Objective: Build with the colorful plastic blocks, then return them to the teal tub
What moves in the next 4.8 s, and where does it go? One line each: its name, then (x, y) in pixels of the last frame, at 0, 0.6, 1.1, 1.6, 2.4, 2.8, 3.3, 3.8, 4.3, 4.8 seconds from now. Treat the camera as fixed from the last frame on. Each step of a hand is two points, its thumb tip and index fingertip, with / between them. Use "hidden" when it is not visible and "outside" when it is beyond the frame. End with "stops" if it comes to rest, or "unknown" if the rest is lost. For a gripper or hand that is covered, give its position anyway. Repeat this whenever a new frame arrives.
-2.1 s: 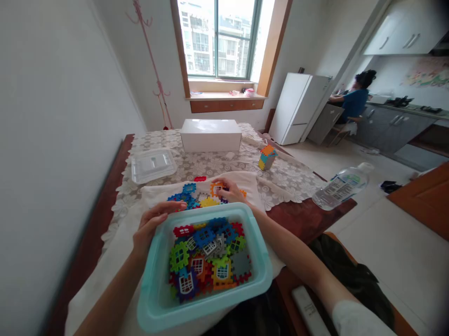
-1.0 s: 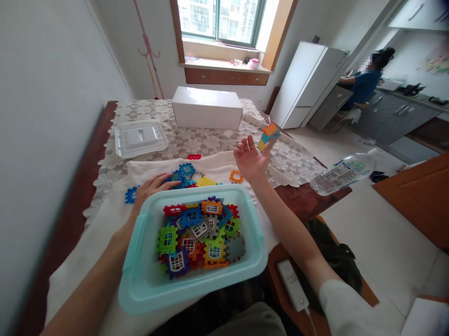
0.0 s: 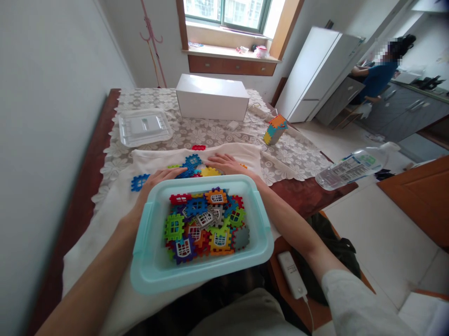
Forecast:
yellow square blocks: (209, 172) (221, 153) (225, 220) stops
blue and orange blocks: (140, 182) (139, 178) (146, 186) (121, 207) (177, 213) stops
orange open frame block: (241, 168) (241, 168) (241, 168) (241, 168) (209, 163) hidden hidden hidden hidden hidden
red window block: (199, 147) (199, 147) (199, 147) (199, 147) (199, 147) (192, 149) (193, 147) (201, 152) (207, 165) (208, 169)
bunch of mostly blue blocks: (192, 166) (192, 166) (192, 166) (192, 166) (192, 166) (181, 170) (184, 171) (185, 172) (192, 174) (191, 174)
left hand: (179, 184)/(186, 171) (175, 174)/(174, 177) (131, 159)/(141, 167) (93, 151)/(119, 172) (172, 176)/(162, 162) (175, 186)/(182, 169) (175, 188)/(182, 171) (175, 186)/(183, 172) (178, 188)/(186, 172) (177, 183)/(184, 173)
right hand: (214, 182)/(205, 168) (222, 155)/(222, 153) (247, 156)/(223, 173) (229, 155)/(232, 159) (210, 158)/(206, 154) (197, 155)/(194, 153) (196, 153)/(192, 142) (199, 154)/(197, 154) (203, 169)/(203, 164) (201, 176)/(196, 169)

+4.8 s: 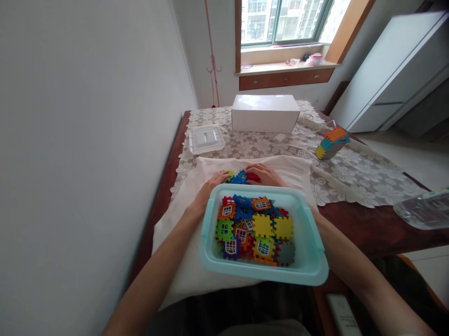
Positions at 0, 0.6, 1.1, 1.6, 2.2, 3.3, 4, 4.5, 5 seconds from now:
red window block: (253, 176) (255, 175) (256, 174) (246, 177) (250, 177) (265, 220) stops
bunch of mostly blue blocks: (239, 178) (240, 176) (240, 177) (233, 178) (232, 177) (243, 207) stops
bunch of small teal and blue blocks: hidden hidden hidden hidden hidden (266, 183) (250, 179) stops
left hand: (227, 185)/(233, 177) (225, 182)/(229, 173) (226, 185)/(230, 178) (220, 183)/(223, 172) (224, 181)/(220, 168) (212, 172)/(223, 171) (235, 181)/(236, 173) (232, 189)/(239, 179) (232, 191)/(235, 180)
right hand: (247, 181)/(243, 175) (248, 177)/(245, 172) (248, 176)/(248, 168) (241, 181)/(242, 177) (244, 180)/(242, 173) (255, 172)/(252, 168) (248, 181)/(243, 174) (242, 185)/(237, 176) (245, 185)/(244, 175)

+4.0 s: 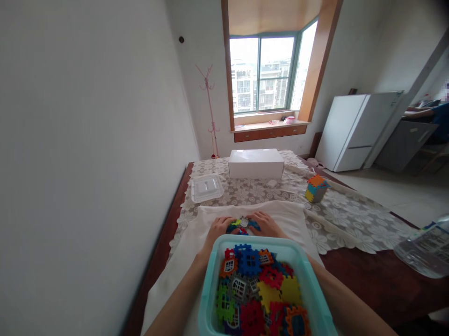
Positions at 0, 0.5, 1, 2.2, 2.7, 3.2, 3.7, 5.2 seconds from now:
bunch of small green and multicolored blocks: (235, 226) (237, 229) (237, 228) (240, 230) (239, 228) (240, 226) (235, 226) (225, 225)
bunch of small teal and blue blocks: (253, 226) (250, 229) (253, 227) (276, 232) (272, 230) (261, 225) (256, 224) (257, 223)
left hand: (238, 229)/(238, 220) (235, 239)/(241, 227) (236, 241)/(238, 229) (234, 237)/(242, 228) (233, 235)/(241, 228) (232, 235)/(240, 227) (227, 233)/(234, 222) (227, 228)/(228, 221)
right hand: (251, 228)/(245, 221) (245, 233)/(239, 224) (248, 233)/(247, 222) (260, 220)/(265, 224) (275, 242)/(273, 229) (265, 233)/(261, 223) (253, 231)/(253, 221) (256, 220)/(255, 218)

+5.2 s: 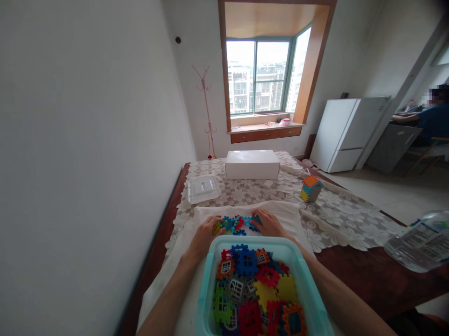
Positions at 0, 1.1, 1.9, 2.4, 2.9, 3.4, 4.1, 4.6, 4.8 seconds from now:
left hand: (224, 229)/(225, 222) (222, 235)/(224, 225) (224, 226)/(225, 216) (231, 234)/(231, 225) (229, 232)/(228, 222) (228, 236)/(231, 224) (226, 238)/(231, 228) stops

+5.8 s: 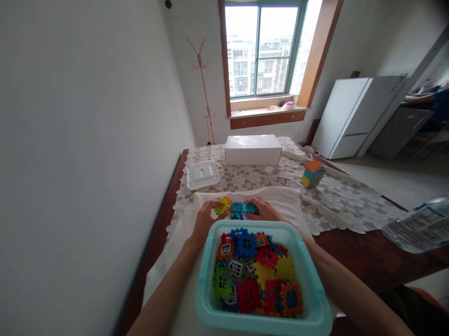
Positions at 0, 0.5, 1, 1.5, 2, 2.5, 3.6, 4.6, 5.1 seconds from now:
bunch of small green and multicolored blocks: (222, 205) (226, 208) (230, 211) (224, 207) (222, 206) (232, 212) (232, 214) stops
bunch of small teal and blue blocks: (247, 208) (245, 209) (243, 210) (242, 212) (238, 212) (252, 204) (245, 212) (244, 215) (242, 217)
left hand: (226, 211)/(222, 206) (228, 214)/(227, 208) (227, 222)/(231, 210) (228, 213)/(225, 205) (227, 210)/(223, 204) (227, 223)/(233, 211) (230, 224)/(235, 214) (227, 223)/(231, 214) (229, 223)/(230, 216)
right hand: (247, 214)/(244, 206) (244, 216)/(243, 208) (244, 221)/(243, 211) (245, 220)/(244, 214) (241, 221)/(238, 212) (249, 211)/(251, 204) (246, 224)/(240, 209) (244, 224)/(236, 215) (240, 226)/(235, 220)

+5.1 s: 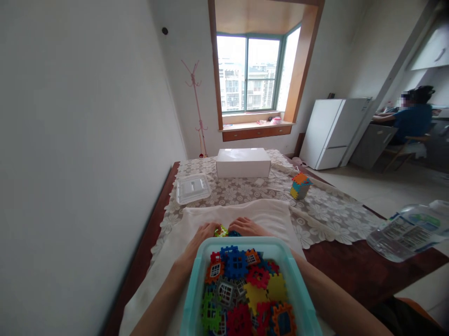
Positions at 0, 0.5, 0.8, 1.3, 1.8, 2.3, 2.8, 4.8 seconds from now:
right hand: (232, 244)/(226, 237) (231, 241)/(224, 229) (231, 237)/(229, 227) (231, 233)/(231, 227) (232, 234)/(231, 226) (229, 238)/(228, 231) (228, 239)/(228, 232) unknown

